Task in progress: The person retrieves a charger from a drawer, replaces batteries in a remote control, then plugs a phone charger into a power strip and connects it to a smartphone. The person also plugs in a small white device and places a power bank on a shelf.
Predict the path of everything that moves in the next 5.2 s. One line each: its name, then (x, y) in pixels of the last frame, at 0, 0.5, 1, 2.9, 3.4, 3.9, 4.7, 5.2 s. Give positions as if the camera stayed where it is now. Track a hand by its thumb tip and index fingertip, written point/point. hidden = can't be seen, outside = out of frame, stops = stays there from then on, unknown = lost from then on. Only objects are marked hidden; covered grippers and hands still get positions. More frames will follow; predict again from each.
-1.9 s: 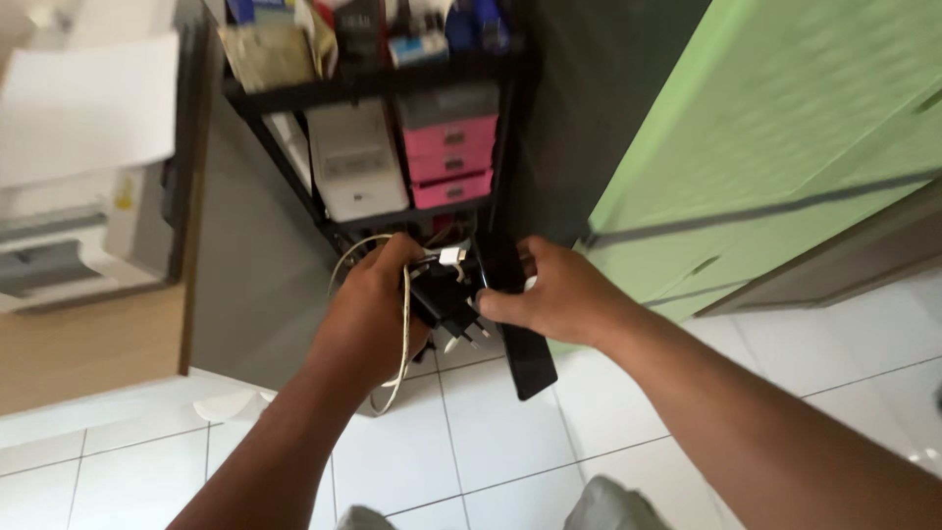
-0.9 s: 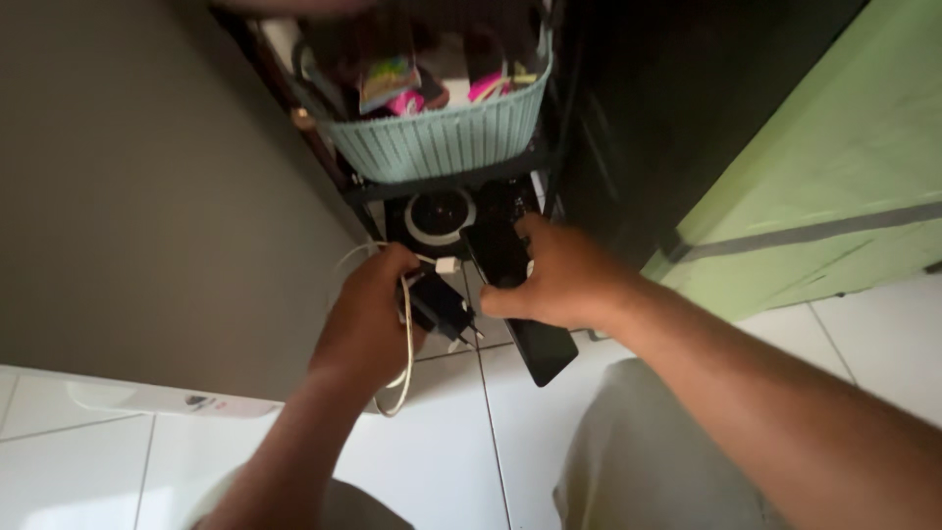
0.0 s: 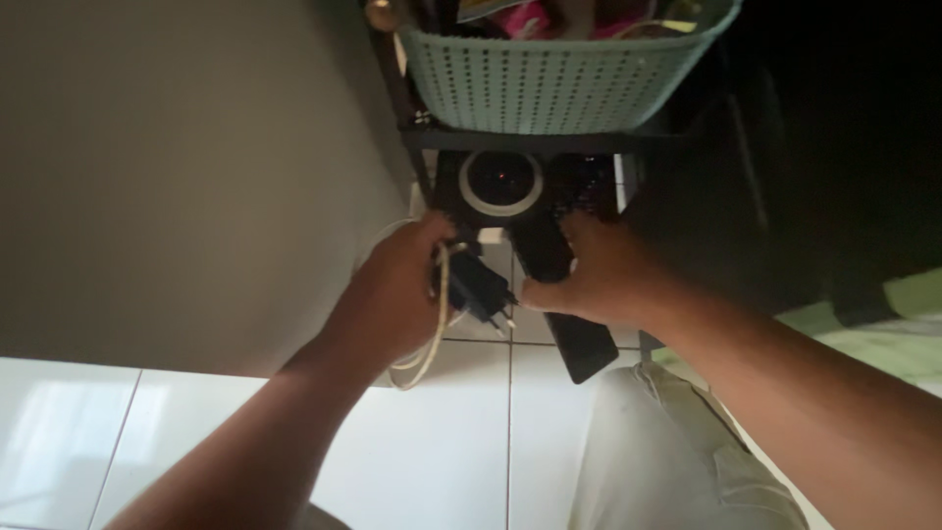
black smartphone: (564, 299) (562, 275) (560, 285) (437, 324) stops
white earbuds case: hidden hidden hidden (501, 97) (431, 250) (505, 186) hidden hidden
white charger with white cable: hidden hidden hidden (447, 10) (421, 99) (446, 131) (420, 82) (344, 184)
black charger with cream cable: (480, 289) (482, 277) (467, 273) (380, 335) stops
left hand: (463, 290)/(460, 244) (471, 274)/(472, 238) (457, 271)/(456, 243) outside (425, 49)/(438, 21) (435, 117)/(396, 93) (446, 72)/(454, 105) (373, 107)/(345, 116)
right hand: (531, 296)/(550, 251) (537, 276)/(562, 233) (532, 286)/(571, 253) outside/(447, 33) (382, 195)/(367, 209) (461, 125)/(487, 177) (439, 143)/(453, 176) (499, 145)/(489, 143)

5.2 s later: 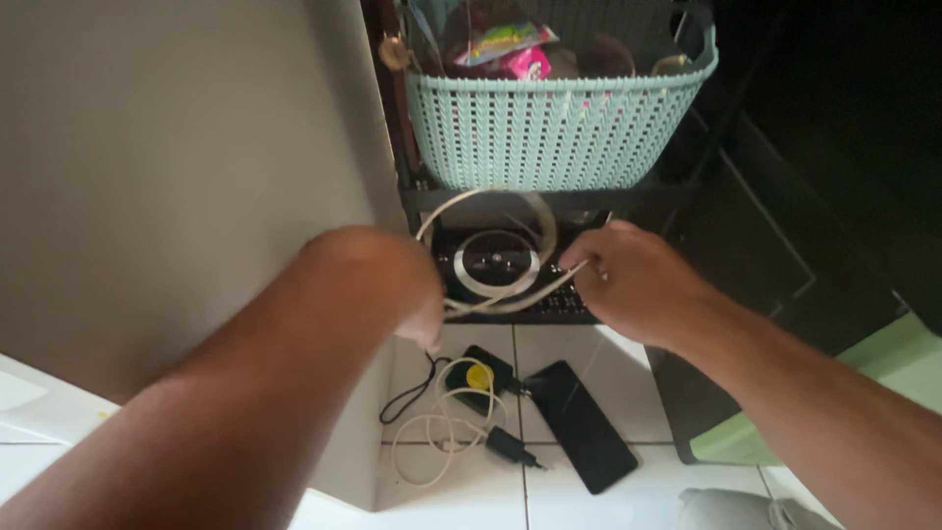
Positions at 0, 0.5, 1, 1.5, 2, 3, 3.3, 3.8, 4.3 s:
white earbuds case: hidden (576, 281) (565, 223) (570, 176) (577, 186) (559, 168) (554, 176) (545, 164) (557, 160)
white charger with white cable: (442, 306) (505, 273) (491, 218) (476, 185) (472, 191) (507, 200) (501, 204) (497, 199) (442, 183)
left hand: (475, 238)/(445, 249) (548, 203)/(549, 243) (494, 199)/(500, 218) (492, 185)/(487, 204) (498, 184)/(490, 205) (499, 188)/(502, 214) (491, 191)/(498, 214) (488, 189)/(496, 219) (460, 171)/(463, 189)
right hand: (580, 262)/(566, 263) (545, 289)/(518, 290) (582, 191)/(534, 171) (593, 133)/(544, 140) (610, 164)/(553, 153) (586, 166)/(539, 134) (573, 174)/(534, 140) (561, 167)/(526, 130) (567, 161)/(534, 131)

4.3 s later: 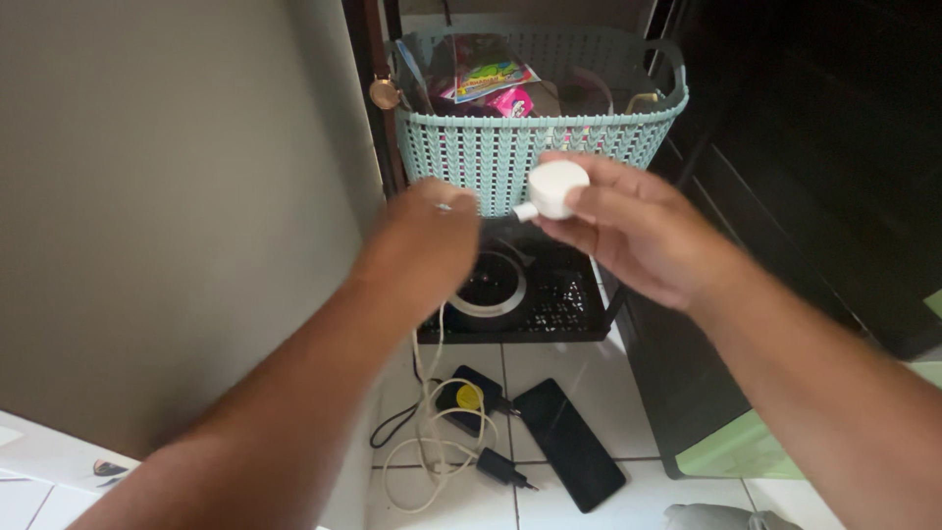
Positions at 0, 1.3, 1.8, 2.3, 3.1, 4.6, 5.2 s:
white earbuds case: (558, 188) (519, 277) (490, 318) (507, 326) (512, 291) (523, 269) (516, 265)
white charger with white cable: (446, 209) (542, 305) (537, 362) (590, 287) (526, 266) stops
left hand: (464, 197)/(466, 215) (534, 303)/(528, 270) (516, 335)/(520, 339) (545, 323)/(497, 336) (554, 320)/(510, 315) (546, 311)/(519, 282) (523, 304)/(509, 277)
right hand: (568, 190)/(536, 161) (558, 254)/(505, 288) (547, 365)/(532, 342) (590, 284)/(589, 281) (536, 269)/(533, 254) (524, 300)/(531, 295) (533, 316)/(534, 264)

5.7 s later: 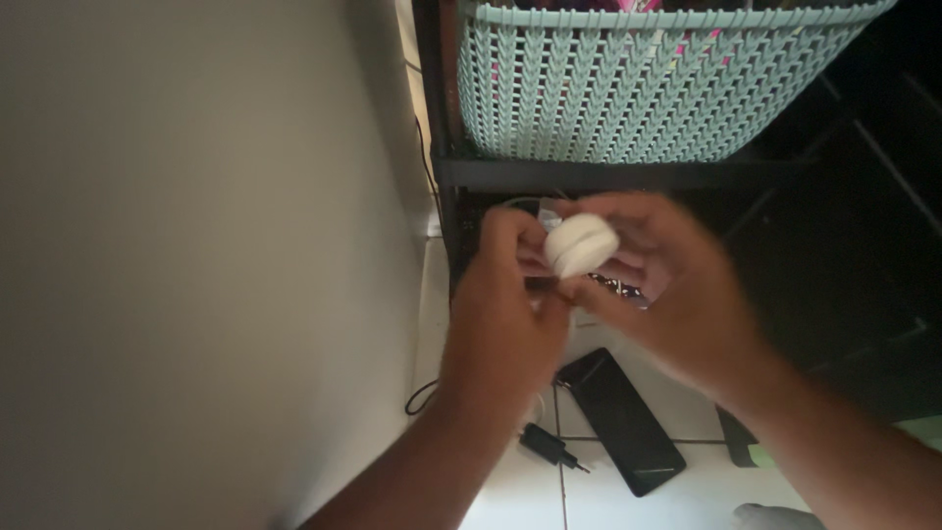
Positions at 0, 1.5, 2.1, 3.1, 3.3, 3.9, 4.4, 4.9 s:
black smartphone: (621, 421) (622, 408) (633, 338) (539, 235) (532, 199) (569, 312) (576, 309) (575, 307)
white earbuds case: (580, 244) (660, 400) stops
black charger with cream cable: (543, 445) (565, 435) (509, 148) (481, 410) (472, 418) (441, 444) (446, 457) (474, 439)
left hand: (578, 277)/(545, 235) (548, 432)/(548, 424) (554, 127)/(553, 138) (544, 162)/(542, 209) (516, 121)/(524, 204) (598, 237)/(580, 287) (613, 250)/(590, 277) (588, 232)/(610, 275)
right hand: (569, 286)/(579, 209) (602, 418)/(624, 369) (631, 327)/(631, 321) (537, 362)/(504, 338) (558, 398)/(556, 400) (594, 318)/(594, 306) (571, 345)/(592, 338) (551, 344)/(540, 297)

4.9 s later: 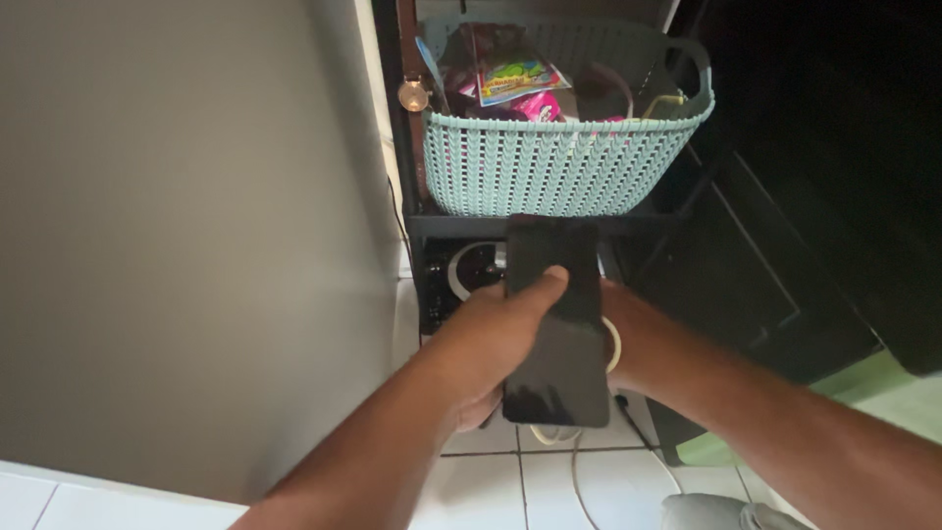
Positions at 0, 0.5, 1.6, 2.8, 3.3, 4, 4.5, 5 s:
black smartphone: (555, 321) (540, 280) (504, 268) (474, 258) (469, 252) (460, 250) (466, 256) (522, 302)
black charger with cream cable: (490, 417) hidden hidden (491, 313) (489, 308) (488, 313) (484, 327) (528, 385)
left hand: (559, 267)/(578, 300) (561, 228)/(554, 276) (476, 224)/(487, 249) (430, 233)/(459, 235) (427, 225)/(460, 230) (427, 225)/(453, 226) (440, 222)/(459, 236) (518, 269)/(522, 290)
right hand: (541, 360)/(530, 326) (624, 329)/(601, 328) (659, 327)/(619, 282) (597, 259)/(564, 303) (560, 293)/(545, 306) (550, 296)/(536, 317) (555, 291)/(537, 320) (551, 270)/(500, 293)

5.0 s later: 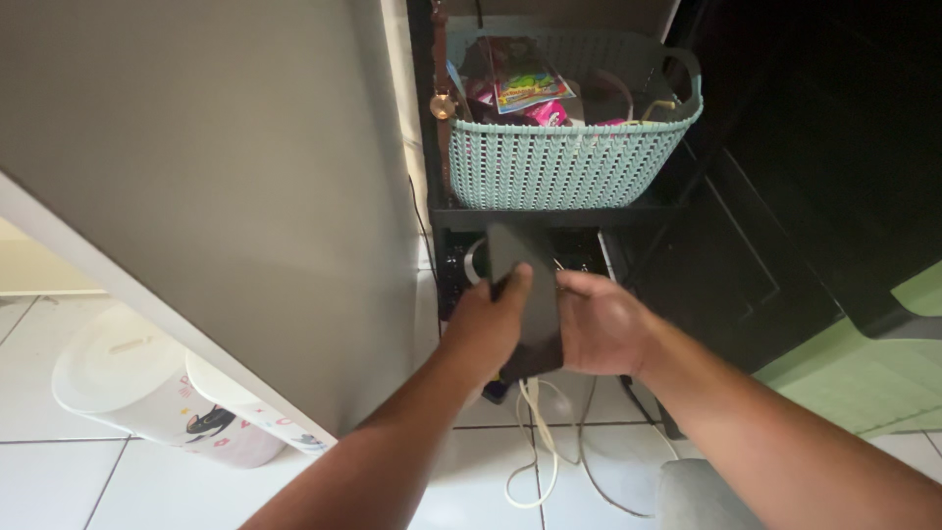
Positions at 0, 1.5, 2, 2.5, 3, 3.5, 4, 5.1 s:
black smartphone: (527, 300) (516, 306) (523, 311) (530, 325) (560, 379) (587, 444) (602, 438) (576, 423)
black charger with cream cable: (530, 380) (545, 261) (548, 274) (544, 281) (539, 292) stops
black adapter with yellow sticker: (496, 387) (496, 387) (496, 387) (496, 387) (496, 387) (529, 399) (529, 405) (491, 308)
left hand: (525, 268)/(527, 290) (461, 269)/(525, 295) (466, 272)/(522, 292) (480, 287)/(529, 303) (521, 348)/(557, 368) (535, 426)/(500, 375) (536, 439)/(508, 371) (526, 331)/(468, 267)
right hand: (555, 271)/(506, 293) (530, 262)/(536, 264) (535, 285)/(538, 276) (546, 273)/(558, 269) (539, 394)/(562, 356) (567, 480)/(607, 431) (570, 453)/(622, 437) (502, 286)/(486, 298)

